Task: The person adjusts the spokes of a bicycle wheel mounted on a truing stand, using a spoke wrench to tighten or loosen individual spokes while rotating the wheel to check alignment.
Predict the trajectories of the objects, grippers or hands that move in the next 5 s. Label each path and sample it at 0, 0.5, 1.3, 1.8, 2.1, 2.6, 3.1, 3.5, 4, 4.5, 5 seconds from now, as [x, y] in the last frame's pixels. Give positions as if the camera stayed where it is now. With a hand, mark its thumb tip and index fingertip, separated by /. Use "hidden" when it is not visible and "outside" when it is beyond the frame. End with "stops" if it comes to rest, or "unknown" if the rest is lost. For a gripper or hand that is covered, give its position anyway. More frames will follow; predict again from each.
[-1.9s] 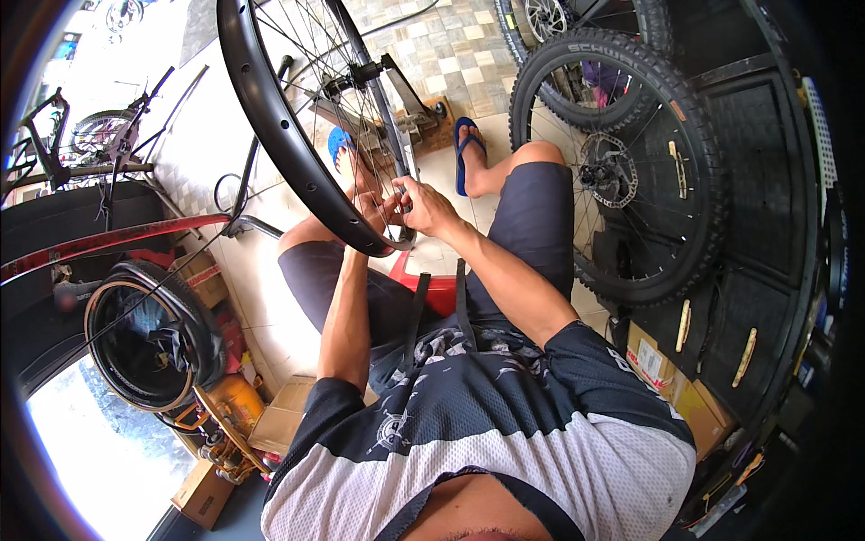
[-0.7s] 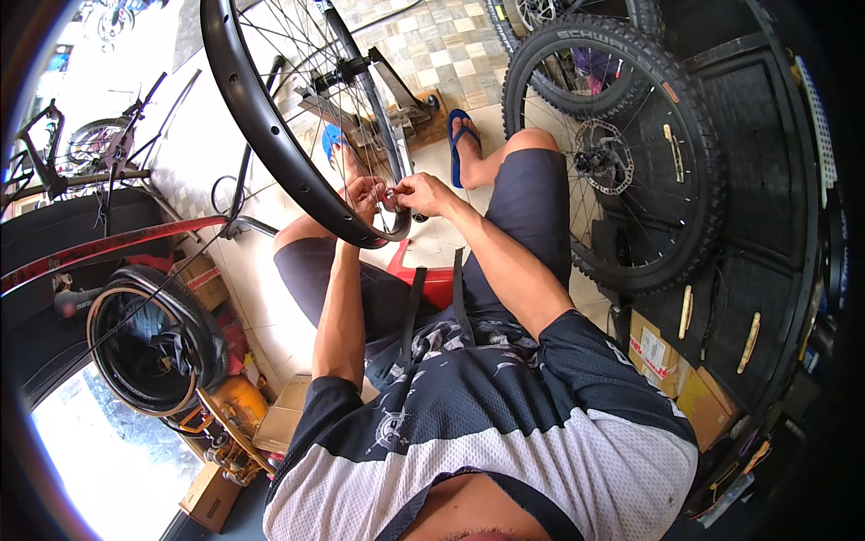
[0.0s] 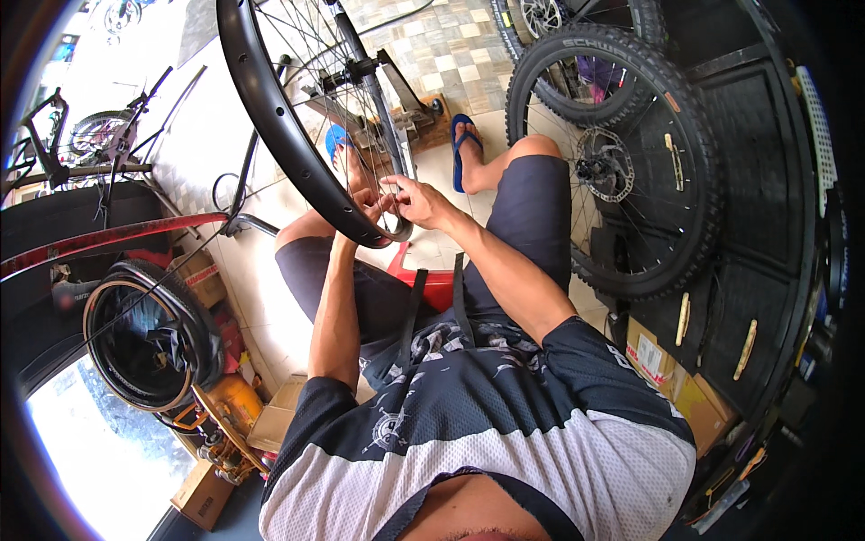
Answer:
small red spoke wrench: [392, 200] [390, 204] [393, 196] [396, 197] [395, 200] [397, 203] [407, 173] [391, 198] [393, 198] [390, 199] [391, 192]
left hand: [389, 199]/[381, 200] [359, 171]/[372, 186] [387, 185]/[388, 188] [396, 183]/[385, 199] [391, 191]/[386, 206] [371, 175]/[380, 186] [380, 176]/[384, 179] [380, 183]/[382, 188] [391, 187]/[383, 200] [377, 177]/[377, 200] [384, 181]/[390, 176]
right hand: [395, 210]/[385, 177] [389, 208]/[386, 189] [395, 201]/[399, 199] [393, 208]/[394, 175] [389, 204]/[386, 177] [393, 208]/[393, 176] [405, 181]/[413, 180] [396, 207]/[397, 202] [394, 209]/[391, 184] [393, 211]/[391, 182] [393, 196]/[389, 195]

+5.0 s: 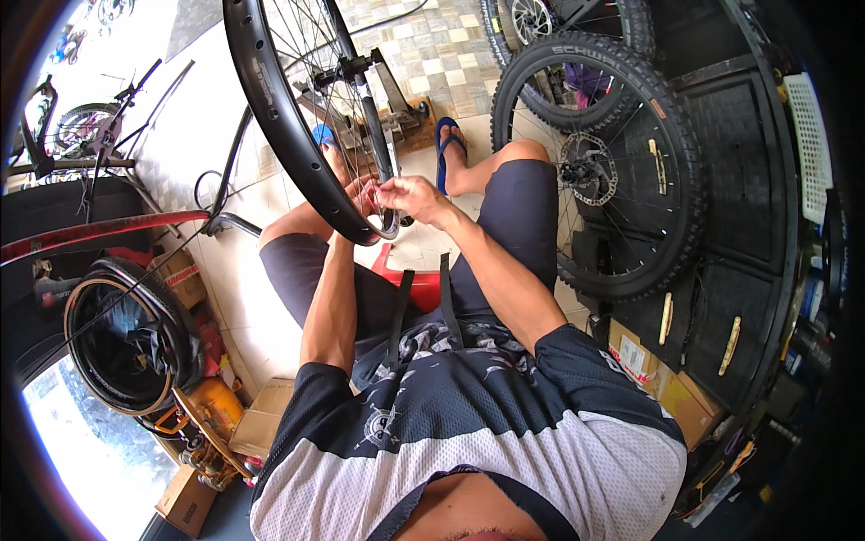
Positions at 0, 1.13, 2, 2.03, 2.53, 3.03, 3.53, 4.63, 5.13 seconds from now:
left hand: [369, 181]/[376, 177] [377, 186]/[370, 198] [365, 177]/[364, 197] [362, 176]/[363, 195] [368, 179]/[371, 173] [370, 185]/[370, 187] [375, 190]/[375, 189] [372, 187]/[372, 188] [379, 187]/[367, 198]
right hand: [379, 195]/[375, 195] [379, 206]/[377, 178] [370, 214]/[379, 191] [371, 214]/[379, 194] [377, 205]/[373, 194] [388, 196]/[393, 193] [381, 205]/[386, 199] [385, 202]/[385, 196] [381, 206]/[376, 179]

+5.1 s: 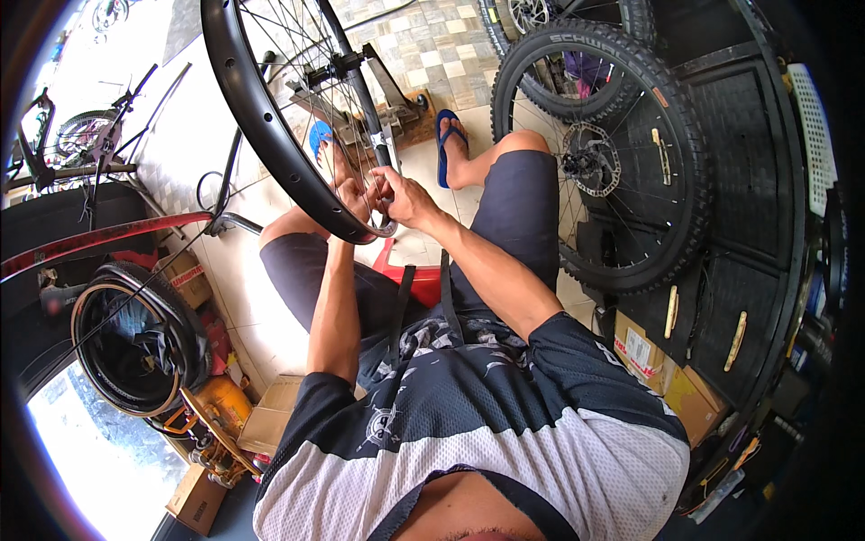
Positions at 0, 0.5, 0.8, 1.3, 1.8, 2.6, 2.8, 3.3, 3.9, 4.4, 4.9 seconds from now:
small red spoke wrench: [381, 196] [382, 197] [373, 199] [384, 182] [384, 194] [382, 195] [376, 197] [391, 162] [381, 193] stops
left hand: [378, 183]/[367, 194] [376, 182]/[367, 196] [345, 167]/[359, 175] [370, 180]/[371, 180] [380, 184]/[366, 198] [378, 176]/[370, 194] [355, 165]/[362, 184] [370, 176]/[370, 174] [374, 187]/[364, 195] [376, 190]/[366, 198] [368, 175]/[368, 192]
right hand: [381, 202]/[374, 175] [375, 207]/[374, 170] [375, 202]/[370, 188] [387, 186]/[395, 184] [381, 205]/[383, 185] [375, 202]/[377, 176] [378, 199]/[372, 186] [392, 167]/[390, 166] [383, 203]/[380, 190] [378, 202]/[368, 176] [376, 205]/[373, 171]

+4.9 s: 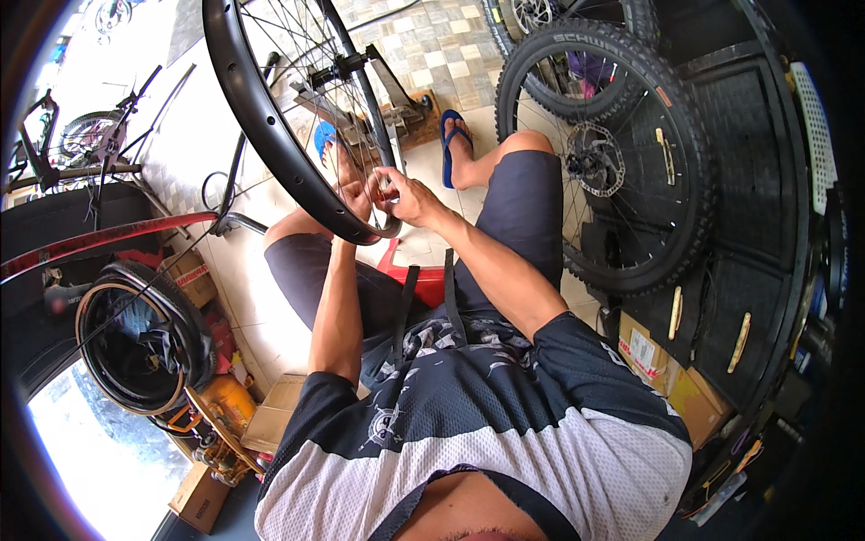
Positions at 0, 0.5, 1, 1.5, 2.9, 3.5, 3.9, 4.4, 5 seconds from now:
small red spoke wrench: [383, 196] [389, 168] [384, 192] [385, 195] [385, 191] [386, 194] [384, 197] [377, 201] [390, 187]
left hand: [373, 175]/[372, 192] [373, 176]/[377, 173] [376, 182]/[377, 185] [382, 180]/[374, 196] [375, 182]/[375, 184] [387, 184]/[379, 196] [384, 186]/[371, 201] [345, 166]/[361, 174] [374, 178]/[374, 179]
right hand: [381, 205]/[378, 172] [390, 178]/[391, 176] [387, 198]/[386, 193] [381, 203]/[379, 176] [388, 196]/[393, 193] [387, 202]/[379, 176] [386, 204]/[376, 172] [379, 202]/[374, 183] [392, 191]/[397, 188]

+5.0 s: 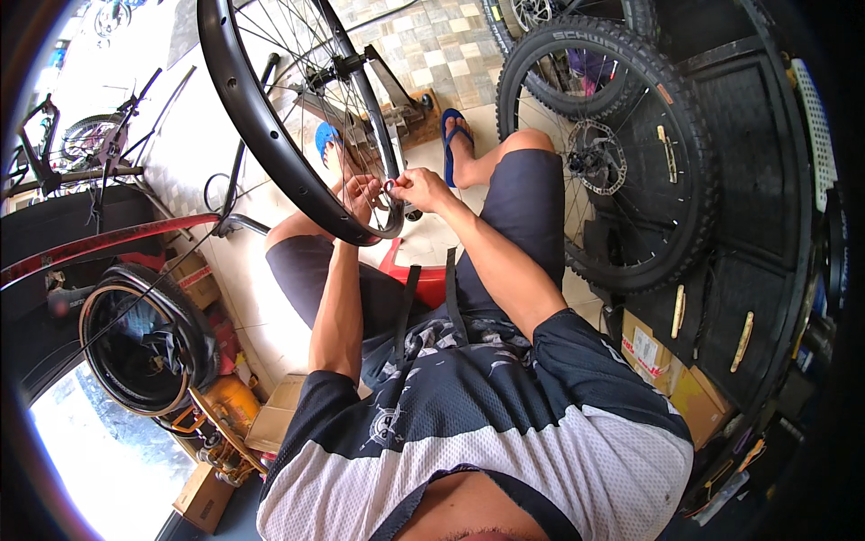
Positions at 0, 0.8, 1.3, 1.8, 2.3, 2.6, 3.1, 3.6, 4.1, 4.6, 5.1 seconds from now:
small red spoke wrench: [391, 187] [385, 194] [386, 197] [377, 198] [386, 189] [385, 192] [387, 195] [386, 197] [379, 198] [395, 169] [387, 188]
left hand: [375, 178]/[375, 179] [383, 183]/[375, 197] [384, 179]/[379, 194] [369, 176]/[375, 173] [372, 181]/[374, 182] [375, 183]/[374, 189] [382, 181]/[372, 196] [381, 189]/[372, 197] [347, 169]/[364, 185] [374, 175]/[376, 177] [377, 182]/[375, 183]
right hand: [394, 191]/[398, 188] [386, 201]/[383, 175] [385, 205]/[382, 171] [380, 201]/[378, 200] [390, 194]/[395, 192] [384, 202]/[387, 195] [379, 207]/[380, 172] [386, 205]/[380, 174] [378, 205]/[371, 178] [399, 175]/[405, 174] [392, 194]/[395, 191]

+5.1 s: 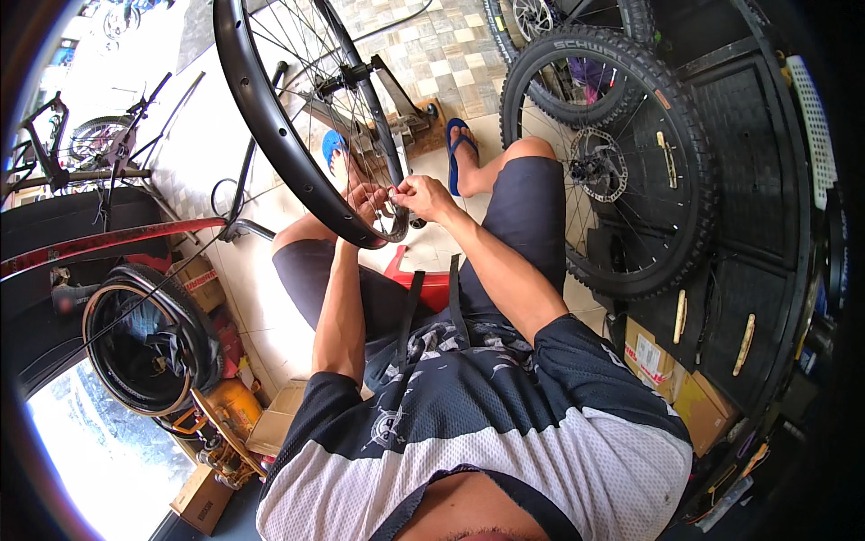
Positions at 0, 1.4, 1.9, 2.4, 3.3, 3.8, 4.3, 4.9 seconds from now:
right hand: [397, 201]/[400, 198] [385, 210]/[384, 185] [391, 188]/[396, 188] [391, 206]/[394, 202] [385, 219]/[383, 185] [388, 209]/[383, 178] [392, 193]/[391, 194] [390, 206]/[393, 204]

